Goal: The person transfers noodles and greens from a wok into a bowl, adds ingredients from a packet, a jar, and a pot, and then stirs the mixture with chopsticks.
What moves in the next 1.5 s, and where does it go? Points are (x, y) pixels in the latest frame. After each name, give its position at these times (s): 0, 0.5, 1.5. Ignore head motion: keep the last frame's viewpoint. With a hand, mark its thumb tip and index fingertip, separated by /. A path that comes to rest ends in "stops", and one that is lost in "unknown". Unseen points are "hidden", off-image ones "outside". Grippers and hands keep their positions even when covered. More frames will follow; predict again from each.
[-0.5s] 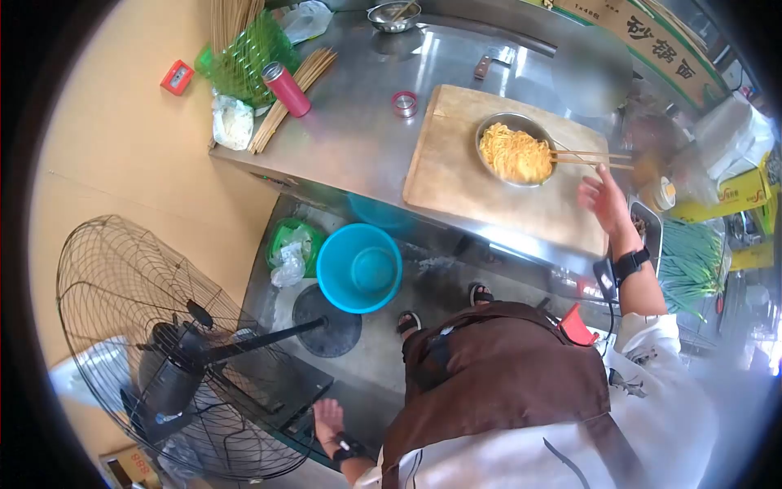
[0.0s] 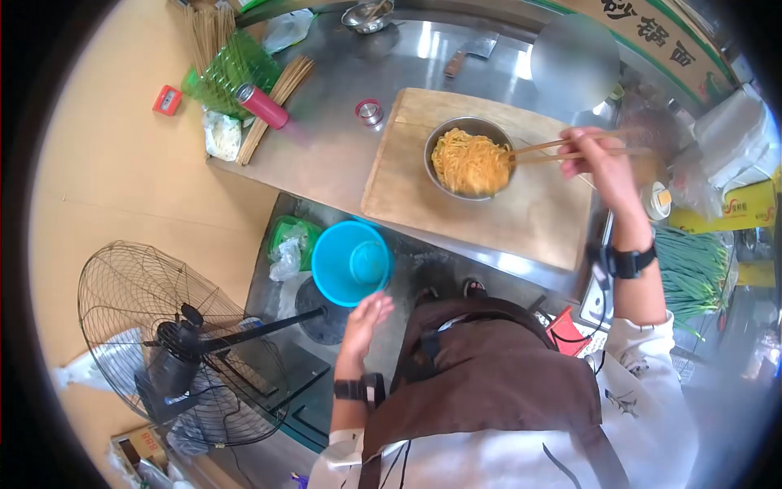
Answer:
wooden chopsticks: (574, 149) (530, 169) (567, 159)
left hand: (377, 302)/(382, 295) (433, 184)/(429, 175) (431, 180)/(440, 175)
right hand: (575, 132)/(563, 137) (541, 155)/(525, 158) (550, 143)/(541, 151)

